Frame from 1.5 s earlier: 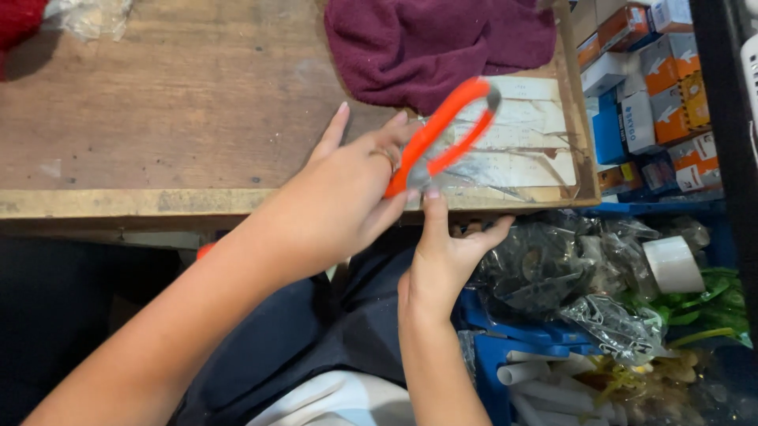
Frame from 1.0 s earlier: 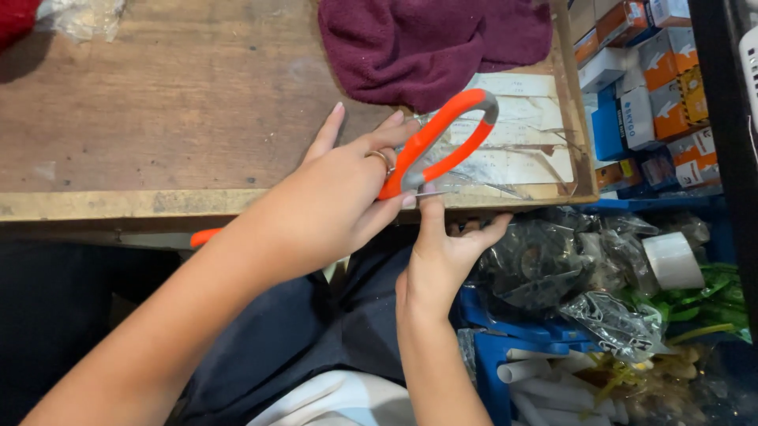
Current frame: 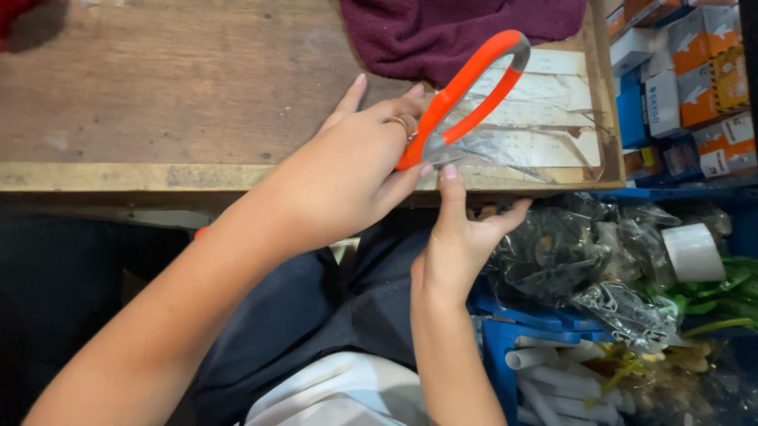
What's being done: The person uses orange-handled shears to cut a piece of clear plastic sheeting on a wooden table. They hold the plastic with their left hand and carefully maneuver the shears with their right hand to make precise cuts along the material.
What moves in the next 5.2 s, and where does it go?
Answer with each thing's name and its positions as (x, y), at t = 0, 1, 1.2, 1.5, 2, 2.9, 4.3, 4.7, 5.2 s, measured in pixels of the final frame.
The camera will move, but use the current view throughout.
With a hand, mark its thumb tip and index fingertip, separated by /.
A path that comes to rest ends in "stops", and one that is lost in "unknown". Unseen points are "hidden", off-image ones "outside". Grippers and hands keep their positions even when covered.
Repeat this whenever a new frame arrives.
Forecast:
orange-handled shears: (416, 151) (411, 154) (410, 154) (409, 158) (405, 155) (415, 158) (422, 161) (424, 165) (454, 137)
left hand: (422, 175)/(404, 166) (417, 181)/(406, 148) (416, 182)/(403, 152) (417, 182)/(405, 150) (417, 182)/(391, 171) (422, 185)/(403, 166) (433, 183)/(414, 168) (431, 186)/(436, 151) (445, 161)/(429, 139)

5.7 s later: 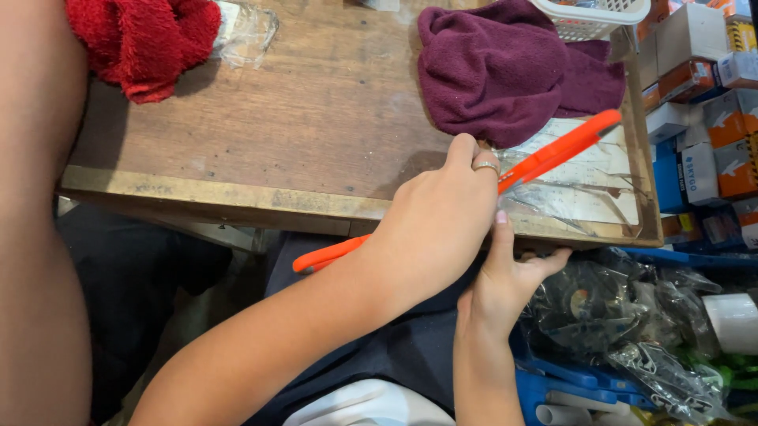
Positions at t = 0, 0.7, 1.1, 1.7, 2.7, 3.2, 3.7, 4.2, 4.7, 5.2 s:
orange-handled shears: (507, 182) (509, 181) (525, 191) (494, 194) (492, 200) (496, 199) (507, 179) (486, 196) stops
left hand: (482, 194)/(478, 168) (491, 209)/(478, 175) (504, 197)/(497, 177) (498, 218)/(485, 190) (500, 223)/(483, 208) (502, 222)/(487, 200) (502, 206)/(492, 185) (493, 216)/(468, 189) stops
right hand: (503, 220)/(564, 227) (502, 222)/(560, 234) (505, 223)/(560, 232) (501, 225)/(561, 233) (504, 226)/(565, 232) (505, 224)/(563, 232) (493, 218)/(605, 234) (493, 218)/(635, 226) stops

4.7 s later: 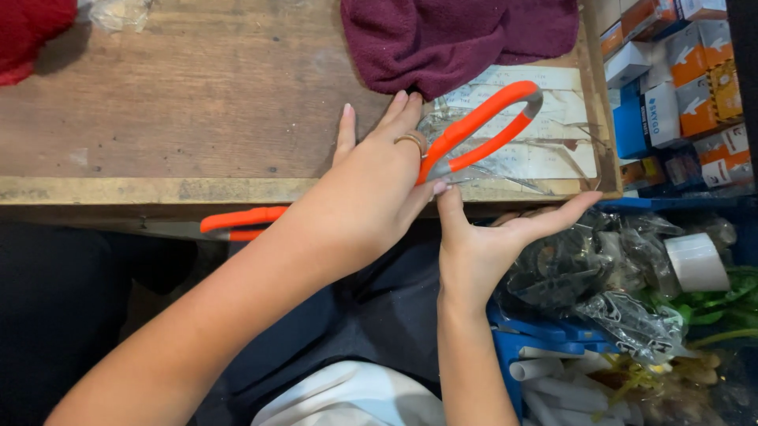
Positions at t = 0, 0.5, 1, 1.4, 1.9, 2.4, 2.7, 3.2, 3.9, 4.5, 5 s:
orange-handled shears: (430, 167) (428, 168) (425, 169) (425, 148) (427, 158) (415, 163) (419, 142) (413, 145) (410, 164) (406, 171) (410, 171)
left hand: (441, 188)/(414, 162) (439, 191)/(416, 161) (437, 190)/(414, 148) (424, 176)/(419, 122) (431, 184)/(412, 149) (421, 186)/(407, 144) (411, 168)/(410, 126) (418, 177)/(407, 141) (422, 188)/(399, 160) (419, 195)/(395, 176) (420, 194)/(394, 173)
right hand: (448, 191)/(592, 190) (447, 192)/(587, 191) (447, 192)/(596, 193) (450, 187)/(614, 200) (451, 188)/(626, 203) (444, 184)/(612, 198) (448, 179)/(609, 194) (446, 186)/(598, 196) (446, 188)/(595, 195) (449, 192)/(591, 192) (447, 191)/(583, 191)

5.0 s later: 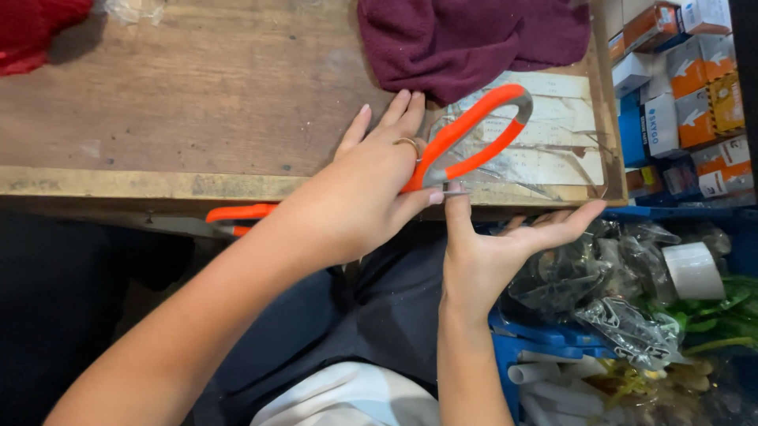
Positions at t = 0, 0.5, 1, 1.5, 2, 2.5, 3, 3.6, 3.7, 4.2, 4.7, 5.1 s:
orange-handled shears: (422, 174) (414, 167) (418, 151) (428, 165) (425, 172) (426, 171) (430, 161) (436, 156) (440, 156) (445, 151) (411, 170) (417, 177)
left hand: (432, 198)/(406, 176) (433, 193)/(412, 165) (427, 174)/(417, 136) (436, 185)/(426, 141) (442, 195)/(414, 169) (438, 191)/(417, 160) (440, 185)/(418, 163) (439, 184)/(416, 165) (442, 182)/(417, 167) (446, 177)/(420, 149) (424, 193)/(400, 189) (425, 198)/(405, 179)
right hand: (457, 195)/(593, 199) (455, 195)/(586, 200) (453, 190)/(592, 200) (453, 192)/(594, 199) (451, 196)/(598, 199) (452, 194)/(572, 211) (454, 193)/(572, 208) (451, 194)/(574, 203) (451, 192)/(575, 201) (449, 192)/(582, 212) (455, 191)/(610, 212) (453, 197)/(610, 205)

